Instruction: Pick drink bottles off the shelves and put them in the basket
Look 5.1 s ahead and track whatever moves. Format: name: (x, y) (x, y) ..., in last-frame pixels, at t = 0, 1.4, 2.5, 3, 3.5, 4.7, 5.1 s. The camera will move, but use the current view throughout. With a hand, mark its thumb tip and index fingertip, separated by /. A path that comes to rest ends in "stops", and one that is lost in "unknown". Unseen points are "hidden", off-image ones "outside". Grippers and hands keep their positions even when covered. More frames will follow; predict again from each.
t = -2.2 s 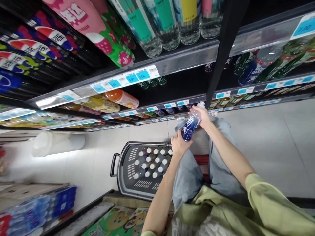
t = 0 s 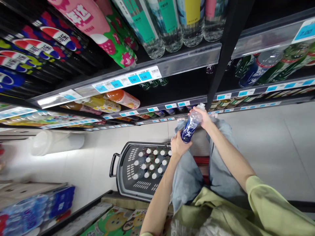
blue-label drink bottle with white cap: (192, 125) (193, 125) (192, 124) (191, 125) (192, 125) (197, 141) (181, 162)
left hand: (190, 140)/(182, 131) (190, 141)/(183, 131) (189, 138)/(181, 129) (189, 140)/(182, 130) (190, 141)/(183, 130) (206, 136)/(203, 125) (195, 158)/(184, 140)
right hand: (192, 107)/(194, 109) (193, 109)/(196, 110) (193, 108)/(196, 110) (192, 108)/(194, 109) (193, 110)/(195, 111) (210, 124)/(208, 124) (209, 141)/(205, 135)

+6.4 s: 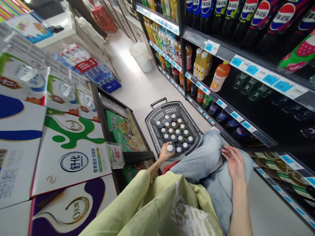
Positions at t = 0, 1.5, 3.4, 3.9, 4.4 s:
green-label drink bottle with white cap: (259, 92) (259, 92) (259, 92) (260, 101) (261, 110)
left hand: (174, 153)/(171, 145) (206, 141)/(206, 138) (218, 138)/(217, 138) (218, 138)/(217, 138) (220, 139)/(219, 136)

